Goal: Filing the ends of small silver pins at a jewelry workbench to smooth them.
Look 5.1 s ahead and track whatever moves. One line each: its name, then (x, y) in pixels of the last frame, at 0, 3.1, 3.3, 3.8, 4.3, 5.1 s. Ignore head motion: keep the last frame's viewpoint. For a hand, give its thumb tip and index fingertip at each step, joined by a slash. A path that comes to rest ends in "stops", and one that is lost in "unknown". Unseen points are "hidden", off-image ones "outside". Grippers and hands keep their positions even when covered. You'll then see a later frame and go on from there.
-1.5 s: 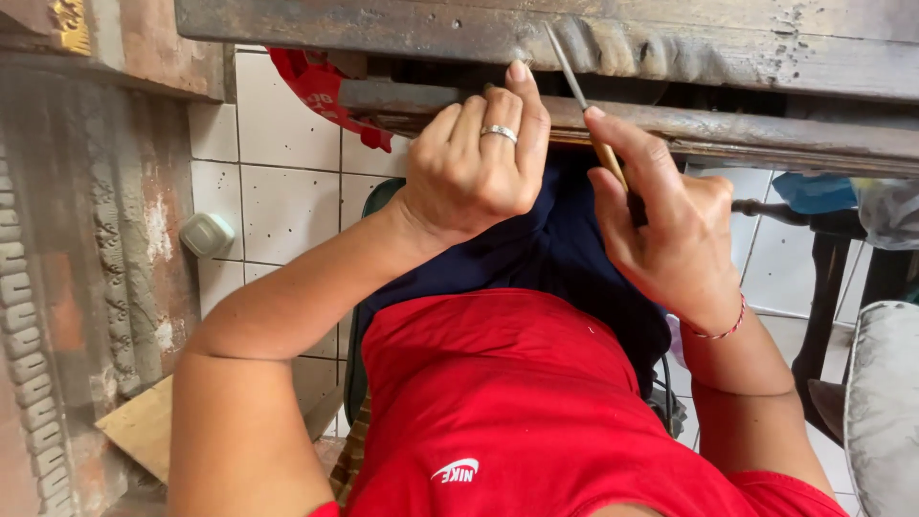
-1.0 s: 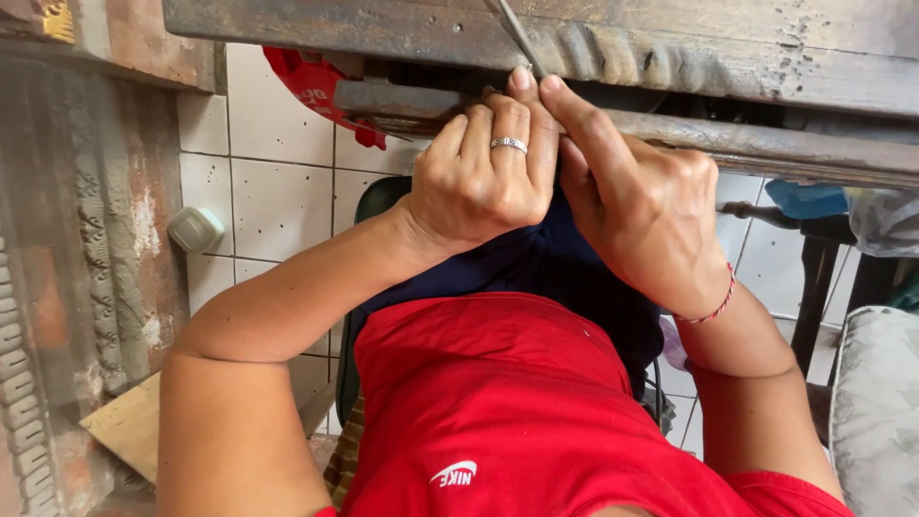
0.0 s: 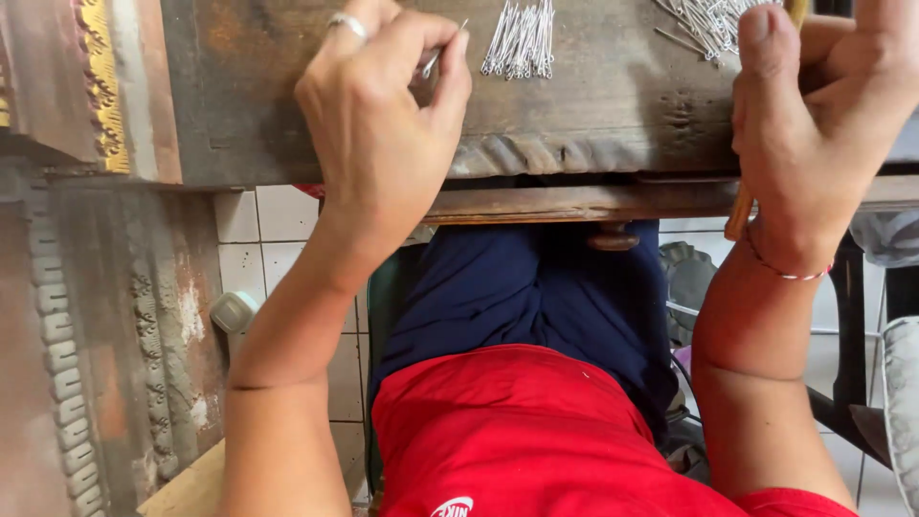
metal file with wooden handle: (788, 29) (745, 71) (777, 56) (746, 40) (686, 46) (685, 64)
small bunch of silver pins: hidden (628, 40) (636, 29) (629, 31) outside (625, 3)
left hand: (453, 42)/(454, 61) outside outside outside/(619, 14) outside unknown
right hand: (771, 3)/outside (711, 89)/(743, 117) (731, 75)/(734, 91) (664, 31)/(679, 56) (668, 70)/(697, 81) (662, 96)/(708, 108)

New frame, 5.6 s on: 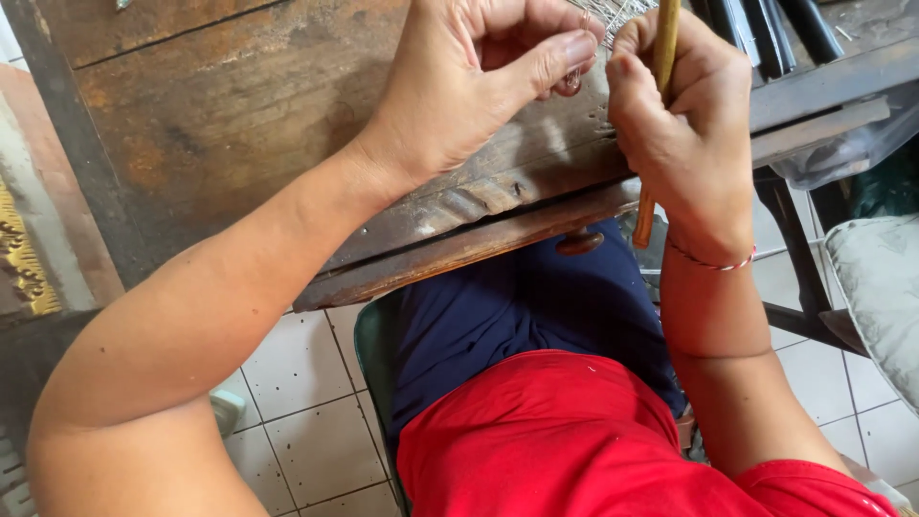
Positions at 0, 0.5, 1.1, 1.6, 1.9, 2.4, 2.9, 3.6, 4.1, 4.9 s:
metal file with wooden handle: (666, 29) (660, 18) (641, 31) (633, 28) (634, 32) (655, 22) (674, 21) (696, 16) (676, 22) (602, 39)
small bunch of silver pins: (574, 70) (557, 53) (560, 56) (560, 59) (551, 51) (553, 40) (578, 59) (586, 27) (576, 20) outside
left hand: (592, 52)/(600, 36) (574, 13)/(570, 42) (579, 27)/(585, 29) (586, 31)/(589, 35) (574, 17)/(571, 38) (573, 19)/(573, 25) (575, 52)/(567, 73) (583, 37)/(583, 47) (578, 27)/(579, 36) outside
right hand: (619, 57)/(626, 78) (561, 62)/(606, 26) (530, 76)/(578, 10) (532, 79)/(582, 4) (537, 94)/(569, 1) (557, 78)/outside (589, 42)/(597, 53) (618, 25)/(611, 19) (616, 41)/(592, 26) (602, 50)/outside

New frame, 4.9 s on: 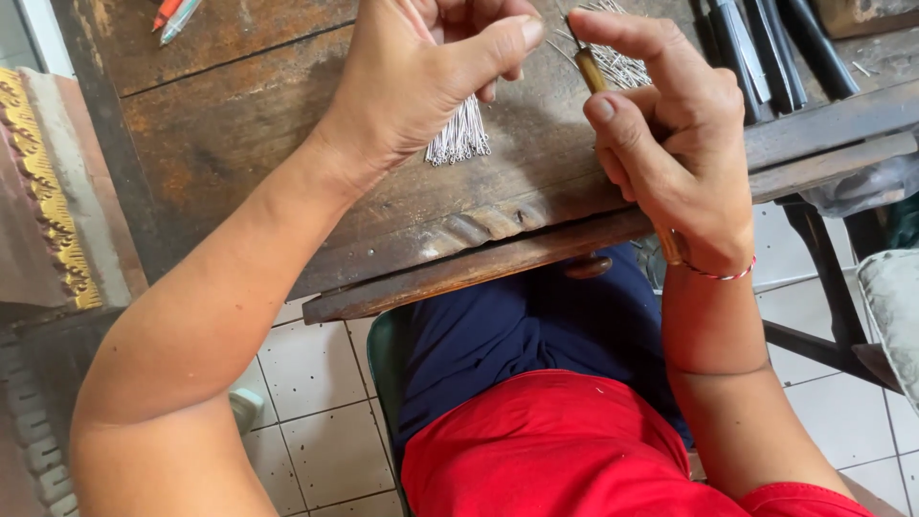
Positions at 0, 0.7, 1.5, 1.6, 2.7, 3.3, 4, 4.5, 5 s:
metal file with wooden handle: (595, 79) (582, 82) (669, 185) (659, 207) (496, 280) (495, 282) (555, 367) (532, 348) (498, 275)
small bunch of silver pins: (537, 20) (536, 20) (439, 286) (437, 281) (435, 266) (434, 267) (507, 396) (491, 371) (458, 298)
left hand: (536, 30)/(528, 33) (534, 25)/(520, 32) (432, 302)/(442, 294) (435, 294)/(445, 290) (429, 277)/(445, 272) (430, 278)/(443, 273) (507, 394)/(516, 388) (485, 376)/(501, 346) (450, 311)/(462, 306)
right hand: (593, 91)/(581, 22) (578, 97)/(559, 32) (662, 116)/(665, 171) (657, 146)/(657, 183) (507, 283)/(475, 272) (512, 282)/(476, 277) (514, 424)/(507, 387) (494, 385)/(499, 368) (478, 308)/(470, 260)

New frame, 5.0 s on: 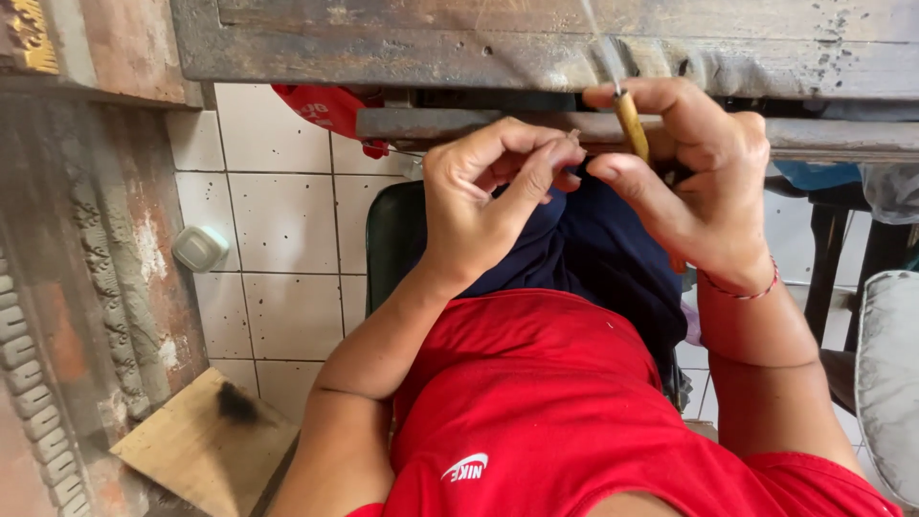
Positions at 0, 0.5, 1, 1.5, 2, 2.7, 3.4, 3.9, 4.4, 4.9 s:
metal file with wooden handle: (632, 124) (638, 193) (660, 155) (641, 168) (595, 108) (594, 108) (651, 119) (646, 165) (614, 150) (613, 145)
small bunch of silver pins: (573, 136) (588, 157) (575, 104) (562, 88) (565, 89) (560, 89) (569, 89) (570, 87) (575, 90) (572, 82)
left hand: (561, 149)/(569, 151) (574, 159)/(578, 171) (568, 118)/(572, 127) (560, 99)/(563, 113) (562, 103)/(567, 116) (565, 106)/(570, 115) (569, 113)/(566, 101) (553, 102)/(560, 86) (575, 109)/(562, 88) (580, 101)/(562, 82)
right hand: (589, 159)/(598, 97) (627, 213)/(613, 160) (650, 171)/(654, 112) (638, 177)/(633, 138) (608, 132)/(585, 89) (601, 132)/(578, 83) (640, 125)/(635, 69) (639, 173)/(634, 129) (629, 165)/(601, 123) (632, 161)/(601, 119)

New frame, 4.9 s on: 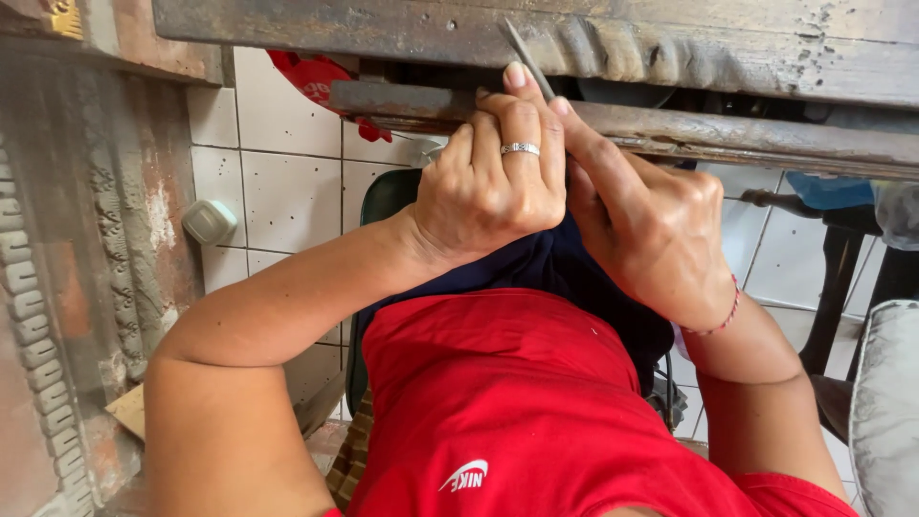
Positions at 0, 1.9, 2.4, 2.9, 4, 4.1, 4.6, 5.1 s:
metal file with wooden handle: (574, 136) outside outside outside outside outside outside outside
left hand: (530, 85)/(514, 64) outside unknown
right hand: (595, 155)/(561, 108) outside outside outside outside outside outside outside

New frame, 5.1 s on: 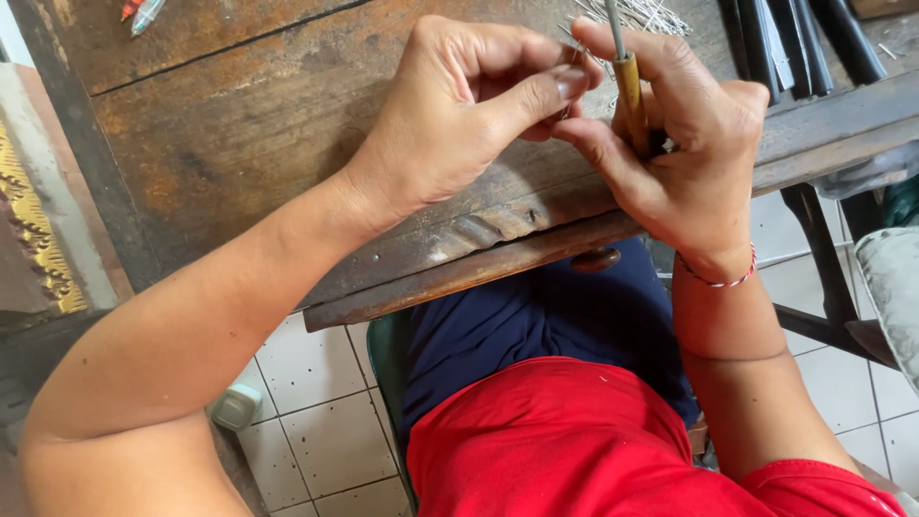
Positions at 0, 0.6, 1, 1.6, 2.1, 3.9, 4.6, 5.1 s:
metal file with wooden handle: (629, 86) (664, 89) (690, 67) (631, 70) (615, 88) (696, 134) (552, 293) (531, 295)
small bunch of silver pins: (570, 86) (588, 80) (597, 107) (566, 2) (553, 3) hidden (460, 272) (456, 279)
left hand: (591, 79)/(600, 85) (597, 101)/(607, 91) (601, 123)/(598, 118) (562, 14)/(556, 21) (549, 14)/(550, 17) (434, 285)/(456, 283) (457, 288)/(470, 277) (454, 293)/(466, 287)
right hand: (549, 122)/(590, 30) (576, 116)/(600, 58) (607, 92)/(615, 98) (628, 86)/(625, 16) (615, 99)/(596, 38) (729, 83)/(687, 135) (550, 289)/(533, 270) (538, 290)/(512, 286)

